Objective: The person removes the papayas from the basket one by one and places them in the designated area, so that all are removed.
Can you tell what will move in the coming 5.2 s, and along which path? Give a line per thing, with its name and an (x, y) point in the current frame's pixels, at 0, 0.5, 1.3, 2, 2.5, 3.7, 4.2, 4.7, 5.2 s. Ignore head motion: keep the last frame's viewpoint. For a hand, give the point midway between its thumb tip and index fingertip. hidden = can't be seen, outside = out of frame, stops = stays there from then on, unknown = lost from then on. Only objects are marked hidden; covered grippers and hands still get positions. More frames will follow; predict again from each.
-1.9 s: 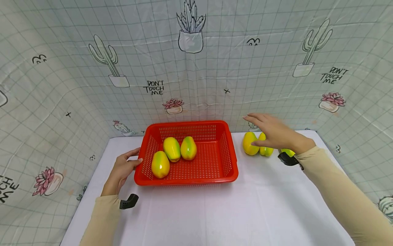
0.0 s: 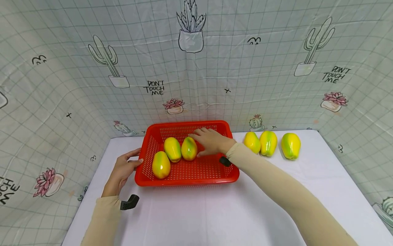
yellow-green papaya: (189, 148) (189, 148) (189, 150) (194, 153) (197, 153) (229, 139) (247, 140) (253, 147) (255, 154)
right hand: (194, 145) (191, 147) (189, 150) (193, 155) (196, 155) (228, 140) (245, 141) (252, 148) (254, 154)

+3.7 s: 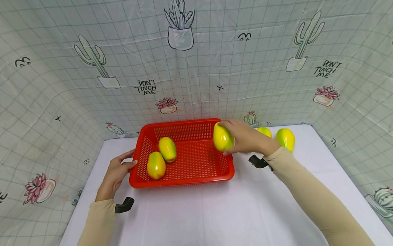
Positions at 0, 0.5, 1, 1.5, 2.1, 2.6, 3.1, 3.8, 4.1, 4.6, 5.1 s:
yellow-green papaya: (223, 137) (241, 137) (247, 144) (249, 151) (251, 157) (251, 162) stops
right hand: (222, 138) (239, 138) (246, 145) (249, 152) (250, 158) (249, 162) (250, 163) stops

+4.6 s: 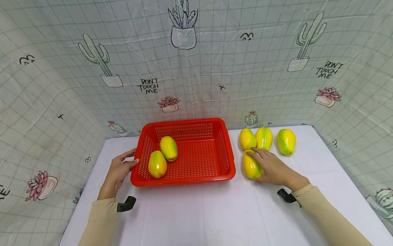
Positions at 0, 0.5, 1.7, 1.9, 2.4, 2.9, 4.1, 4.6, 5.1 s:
right hand: (251, 166) (250, 165) (248, 156) (246, 154) (229, 147) (204, 144) (177, 147) (174, 147) (170, 151)

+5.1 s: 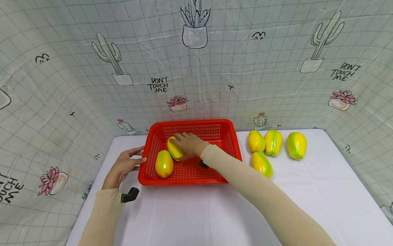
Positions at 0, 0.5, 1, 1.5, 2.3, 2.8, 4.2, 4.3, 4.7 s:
yellow-green papaya: (176, 148) (176, 151) (179, 152) (183, 153) (195, 147) (209, 143) (254, 136) (256, 137) (270, 143)
right hand: (177, 150) (176, 151) (179, 153) (182, 153) (194, 149) (208, 144) (253, 138) (257, 138) (270, 144)

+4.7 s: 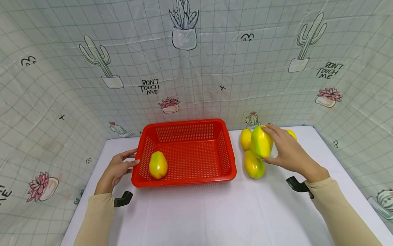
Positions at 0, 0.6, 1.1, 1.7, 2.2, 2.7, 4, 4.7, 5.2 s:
yellow-green papaya: (262, 142) (274, 151) (275, 160) (273, 165) stops
right hand: (263, 143) (274, 152) (276, 162) (274, 167) (273, 167) (271, 167) (269, 162) (254, 153) (234, 149)

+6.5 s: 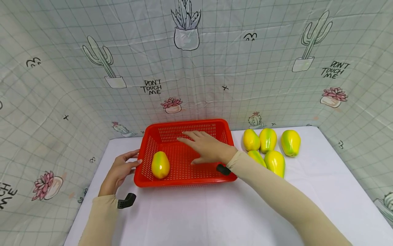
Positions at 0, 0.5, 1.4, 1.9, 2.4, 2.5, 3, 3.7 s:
yellow-green papaya: (160, 165) (160, 165) (160, 165) (160, 165) (163, 165) (164, 166) (171, 167) (186, 156)
right hand: (187, 151) (178, 155) (163, 163) (161, 167) (164, 166) (164, 167) (172, 167) (185, 158)

